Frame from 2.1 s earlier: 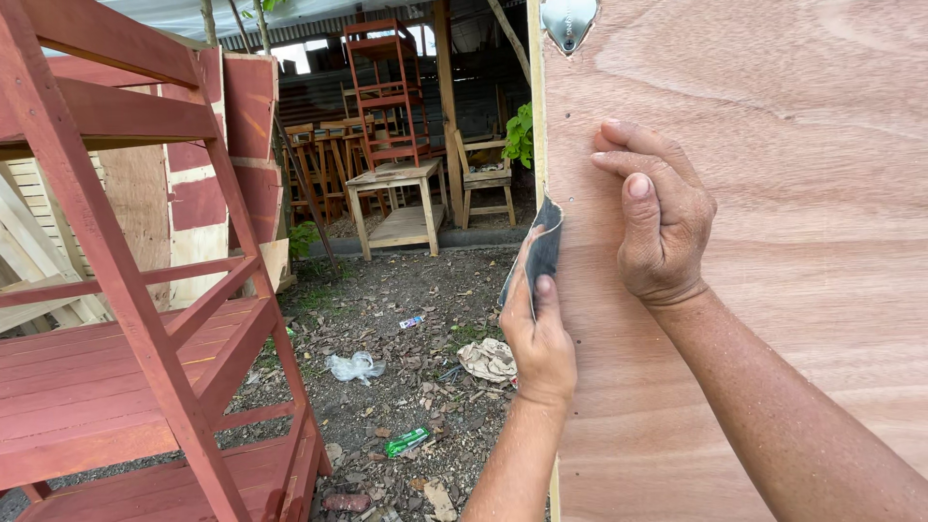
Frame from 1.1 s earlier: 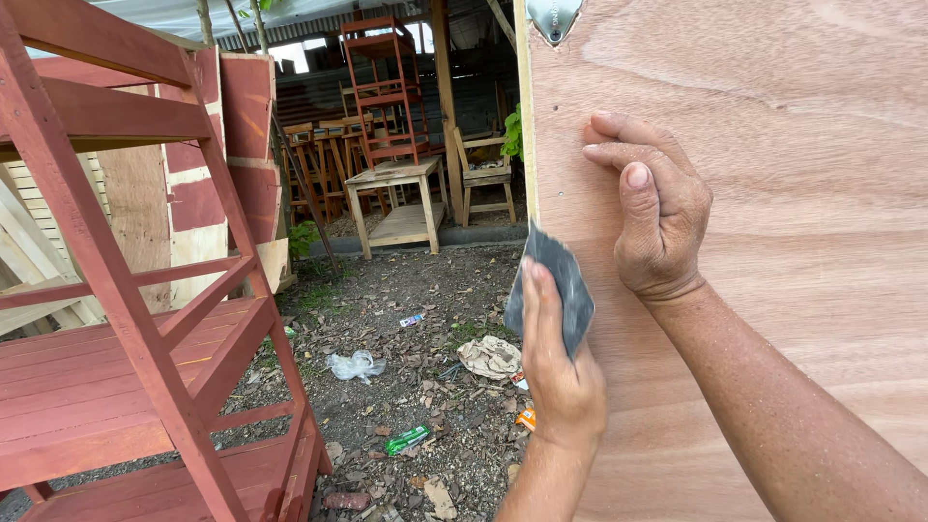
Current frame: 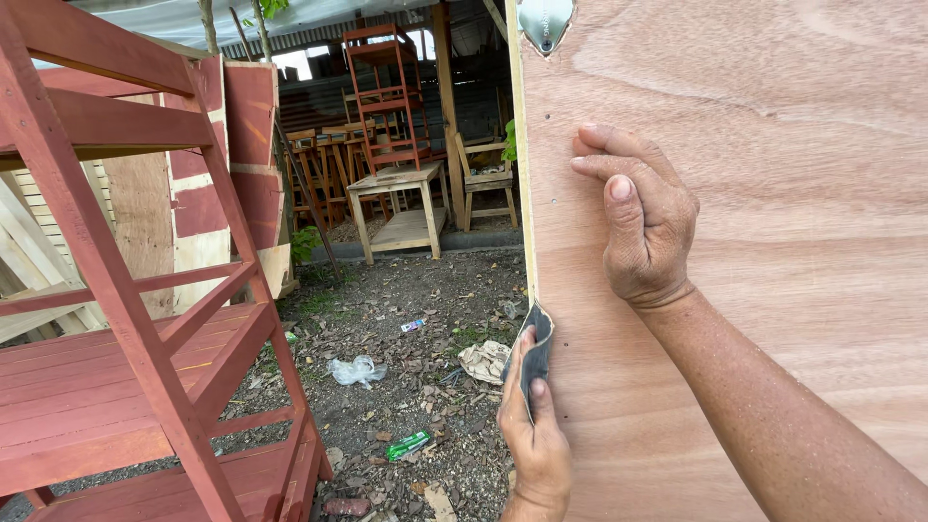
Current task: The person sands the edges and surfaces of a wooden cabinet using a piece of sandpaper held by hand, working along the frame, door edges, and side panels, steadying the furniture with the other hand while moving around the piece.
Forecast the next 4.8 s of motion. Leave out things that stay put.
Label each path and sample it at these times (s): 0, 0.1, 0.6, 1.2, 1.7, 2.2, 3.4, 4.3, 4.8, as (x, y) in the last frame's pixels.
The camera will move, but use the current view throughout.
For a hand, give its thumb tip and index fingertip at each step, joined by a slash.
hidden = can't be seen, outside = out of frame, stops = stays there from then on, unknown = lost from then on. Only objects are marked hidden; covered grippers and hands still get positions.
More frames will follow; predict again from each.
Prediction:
dark gray sandpaper sheet: (534, 355) (534, 323) (525, 364) (528, 342) (535, 376) (550, 387) (556, 410) (538, 352) (529, 300)
left hand: (535, 354)/(526, 311) (533, 332)/(527, 289) (523, 366)/(532, 332) (531, 380)/(537, 344) (537, 416)/(539, 377) (562, 434)/(549, 384) (562, 436)/(547, 379) (539, 375)/(532, 334) (548, 323)/(537, 271)
right hand: (615, 170)/(579, 166) (616, 170)/(581, 165) (624, 176)/(584, 175) (581, 283)/(549, 264) (590, 284)/(554, 266) (593, 282)/(554, 262) (596, 286)/(554, 262) (624, 239)/(571, 235) (624, 242)/(582, 214)

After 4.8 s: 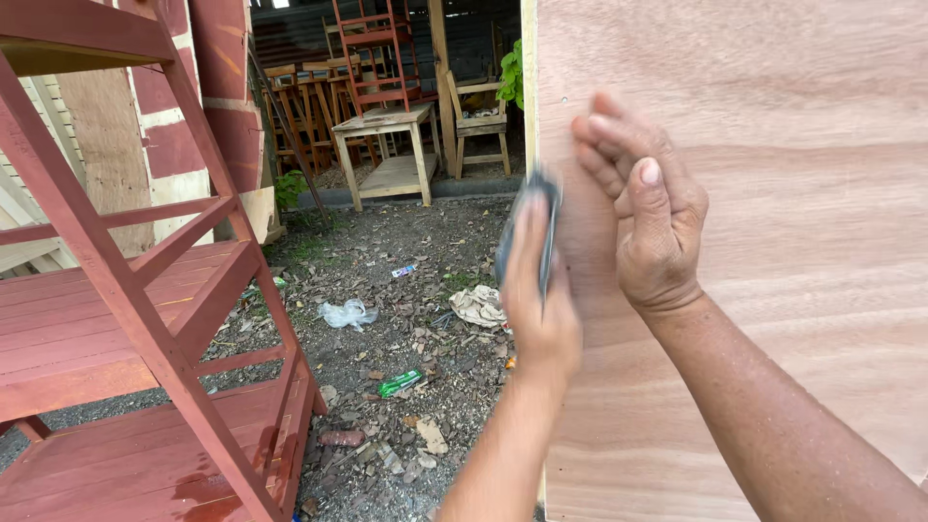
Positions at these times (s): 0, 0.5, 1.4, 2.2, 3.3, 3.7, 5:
dark gray sandpaper sheet: (532, 229) (542, 371) (551, 353) (551, 357) (550, 360) (549, 394) (547, 427)
left hand: (551, 255)/(542, 197) (553, 387)/(545, 334) (560, 403)/(550, 347) (556, 397)/(545, 332) (559, 417)/(545, 362) (564, 454)/(546, 398) (563, 470)/(544, 413)
right hand: (644, 157)/(597, 127) (637, 188)/(596, 141) (616, 267)/(567, 233) (637, 239)/(576, 211) (633, 267)/(572, 243) (637, 274)/(577, 245) (640, 286)/(583, 257)

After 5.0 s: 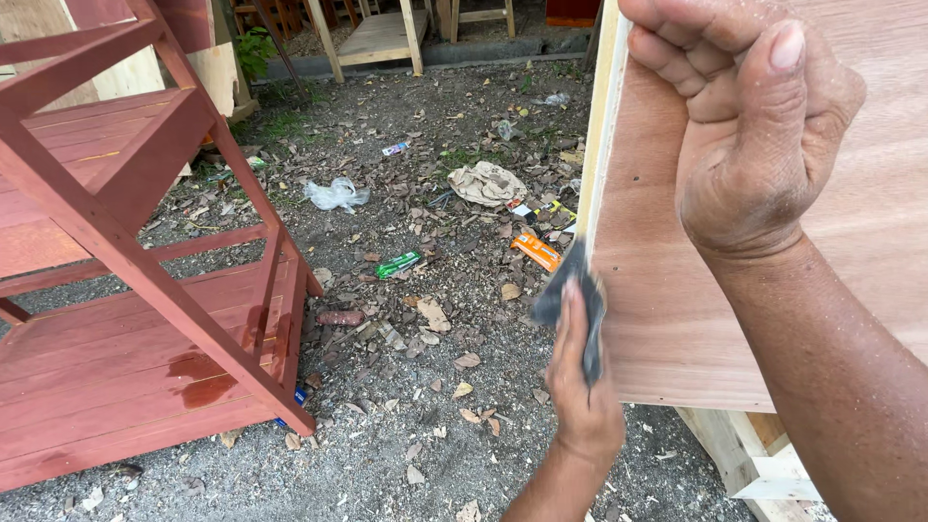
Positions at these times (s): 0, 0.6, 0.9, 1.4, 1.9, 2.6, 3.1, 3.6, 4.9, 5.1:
dark gray sandpaper sheet: (574, 302) (585, 257) (572, 323) (571, 272) (556, 296) (556, 321) (553, 348) (552, 356) (556, 340) (569, 325)
left hand: (591, 347)/(572, 287) (587, 318)/(578, 266) (582, 351)/(572, 307) (577, 305)/(578, 281) (566, 321)/(565, 300) (568, 345)/(573, 324) (564, 364)/(567, 342) (566, 368)/(570, 344) (574, 359)/(539, 314) (591, 345)/(565, 296)
right hand: (793, 71)/(681, 40) (795, 79)/(688, 48) (797, 70)/(685, 43) (788, 62)/(661, 36) (780, 68)/(665, 51) (762, 62)/(693, 74) (761, 45)/(718, 77) (760, 38)/(734, 90) (744, 41)/(703, 95) (744, 43)/(700, 88)

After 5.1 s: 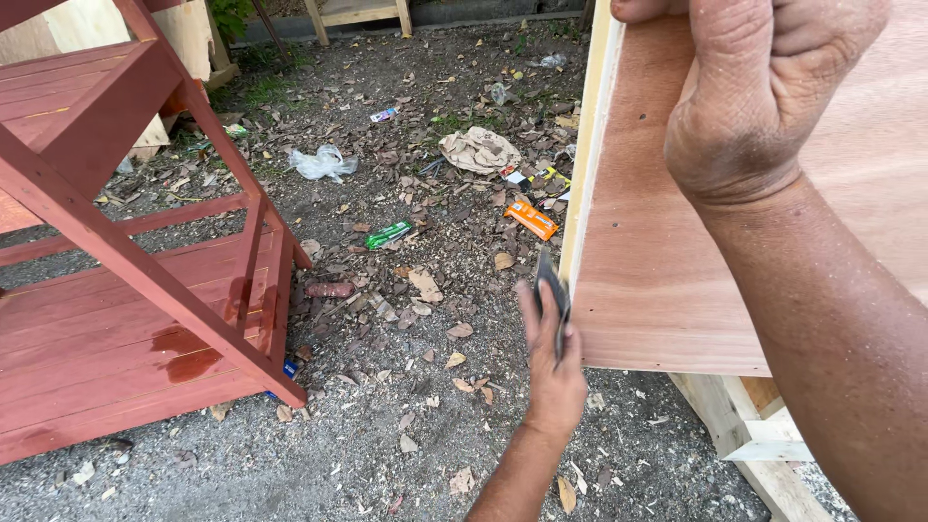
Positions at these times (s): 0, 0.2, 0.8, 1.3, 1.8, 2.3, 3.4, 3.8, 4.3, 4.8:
dark gray sandpaper sheet: (552, 297) (585, 262) (601, 306) (576, 254) (550, 244) (572, 263) (560, 314) (551, 277) (546, 278) (549, 260)
left hand: (574, 317)/(549, 268) (594, 306)/(561, 257) (612, 330)/(585, 277) (597, 268)/(560, 218) (555, 238)/(542, 226) (589, 299)/(574, 256) (569, 323)/(569, 285) (577, 285)/(575, 255) (562, 281)/(561, 260) (560, 266)/(559, 236)
right hand: outside/(684, 45) outside/(685, 36) outside/(670, 16) outside (713, 12)/(633, 5) outside/(638, 2) outside/(626, 7) outside/(626, 6) outside/(621, 5) outside/(623, 4)

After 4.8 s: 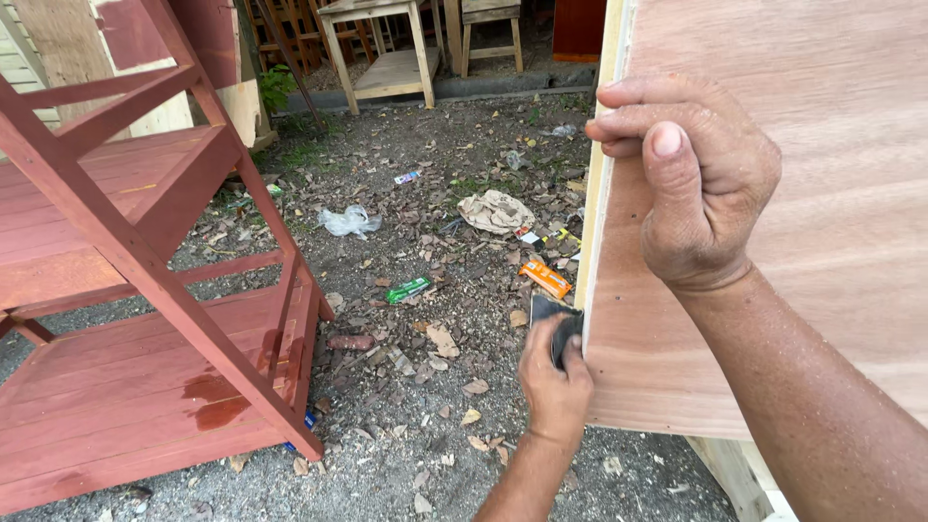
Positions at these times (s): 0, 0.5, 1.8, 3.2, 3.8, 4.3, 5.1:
dark gray sandpaper sheet: (558, 325) (558, 316) (550, 390) (573, 317) (587, 257) (579, 276) (567, 310)
left hand: (569, 330)/(568, 303) (570, 321)/(576, 299) (567, 378)/(550, 354) (584, 326)/(585, 298) (590, 319)/(594, 268) (591, 309)/(591, 278) (577, 316)/(583, 295)
right hand: (668, 122)/(610, 136) (665, 115)/(608, 134) (686, 120)/(623, 124) (672, 110)/(617, 130) (682, 106)/(629, 124) (680, 105)/(628, 125) (675, 94)/(621, 111)

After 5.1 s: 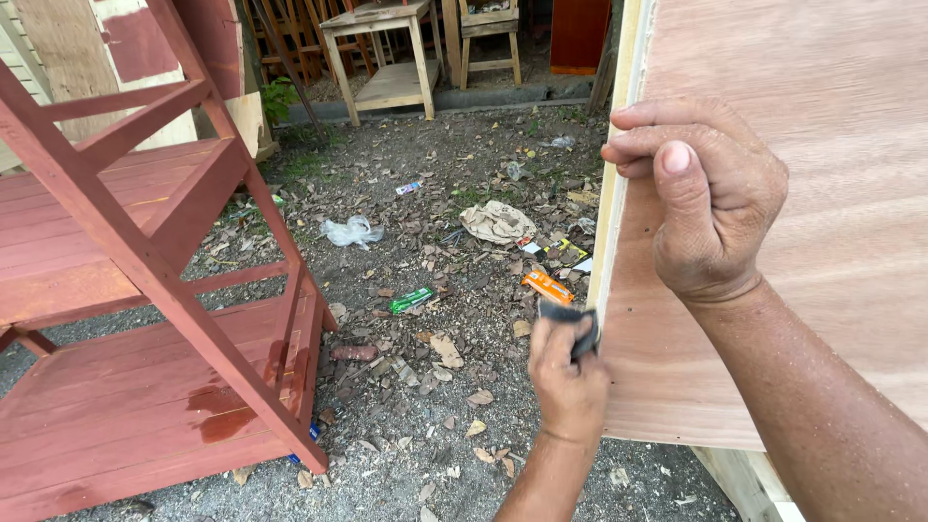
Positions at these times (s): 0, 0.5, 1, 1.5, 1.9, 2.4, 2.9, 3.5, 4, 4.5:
dark gray sandpaper sheet: (573, 326) (575, 301) (577, 281) (578, 283) (577, 253) (576, 280) (573, 310) (580, 206) (563, 417) (592, 331)
left hand: (582, 332)/(588, 311) (587, 315)/(592, 300) (589, 305)/(594, 291) (588, 304)/(593, 289) (587, 287)/(596, 265) (587, 302)/(594, 286) (587, 315)/(593, 304) (600, 214)/(602, 203) (560, 384)/(547, 365) (618, 347)/(587, 298)

